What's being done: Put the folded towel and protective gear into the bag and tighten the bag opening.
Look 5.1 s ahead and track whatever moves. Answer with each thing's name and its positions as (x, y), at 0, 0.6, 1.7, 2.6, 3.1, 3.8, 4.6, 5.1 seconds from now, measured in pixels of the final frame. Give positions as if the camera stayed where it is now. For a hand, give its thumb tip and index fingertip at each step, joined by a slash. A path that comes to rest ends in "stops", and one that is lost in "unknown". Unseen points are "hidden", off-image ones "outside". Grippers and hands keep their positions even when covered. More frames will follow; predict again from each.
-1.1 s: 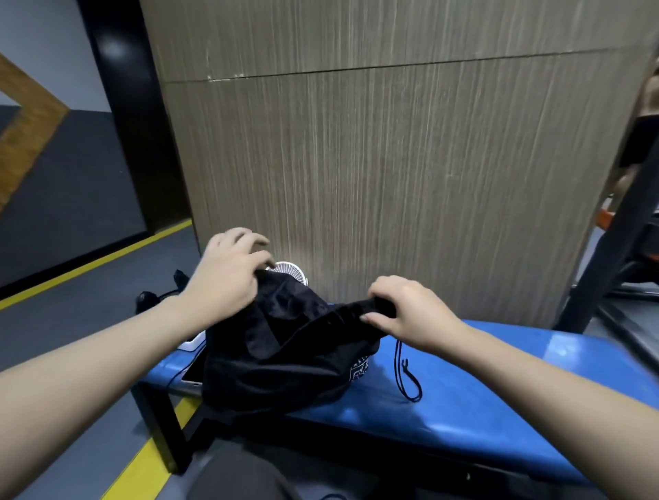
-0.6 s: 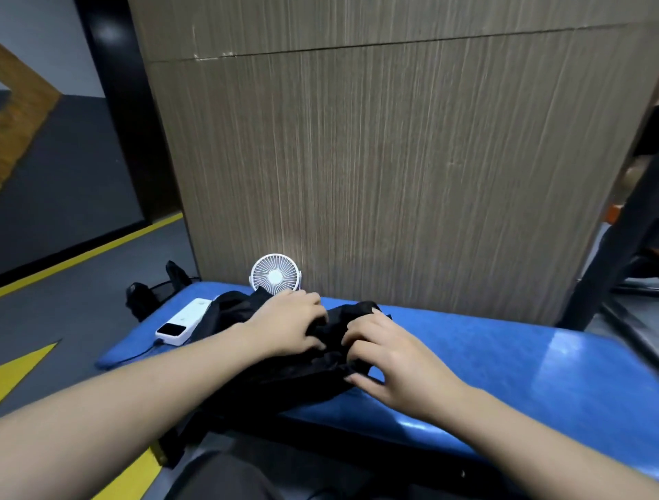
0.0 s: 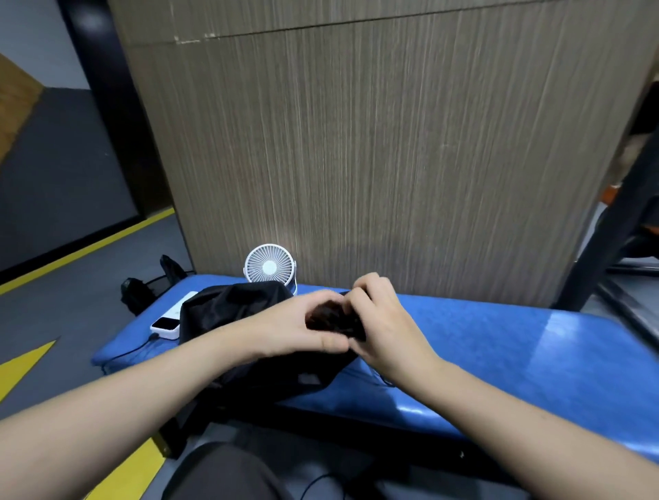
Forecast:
black drawstring bag: (273, 361) (283, 364) (255, 335) (267, 380) (276, 377) (281, 370) (287, 378) (284, 376)
left hand: (349, 345)/(354, 313) (284, 332)/(342, 310) (352, 316)/(345, 308) (330, 320)/(315, 321) (340, 311)/(343, 304) (341, 307)/(323, 313) (350, 316)/(333, 320) (346, 315)/(328, 316)
right hand: (342, 338)/(351, 312) (353, 328)/(339, 299) (348, 308)/(354, 315) (405, 284)/(415, 298) (346, 331)/(339, 302) (367, 301)/(359, 302) (401, 311)/(390, 296) (352, 318)/(355, 324)

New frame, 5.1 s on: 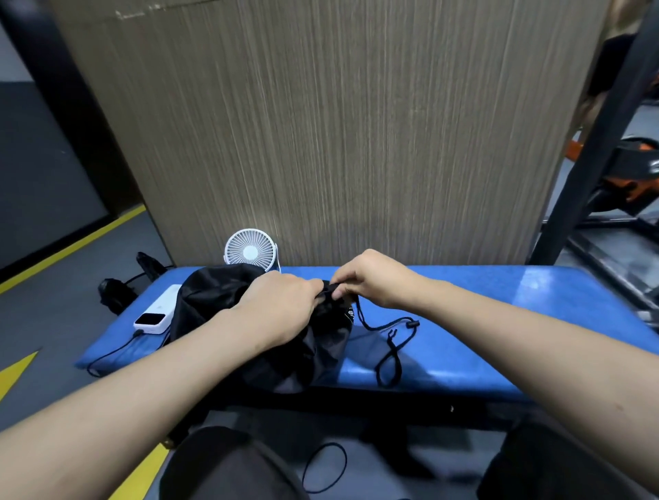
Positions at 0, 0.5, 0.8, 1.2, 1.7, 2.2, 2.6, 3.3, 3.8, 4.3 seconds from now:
black drawstring bag: (273, 353) (270, 348) (268, 347) (255, 339) (262, 336) (267, 336) (320, 340) (523, 331) (544, 326) (549, 324)
left hand: (327, 288)/(311, 291) (316, 282)/(301, 291) (304, 288)/(287, 294) (236, 319)/(229, 268) (234, 372)/(222, 319) (246, 354)/(235, 318) (293, 359)/(282, 322) (496, 343)/(478, 305) (513, 340)/(495, 295) (444, 299)/(449, 277)
right hand: (335, 291)/(338, 296) (386, 259)/(370, 268) (371, 269)/(373, 274) (313, 340)/(300, 285) (315, 365)/(301, 290) (309, 334)/(305, 300) (361, 342)/(356, 302) (580, 348)/(579, 300) (611, 347)/(606, 300) (592, 291)/(572, 245)

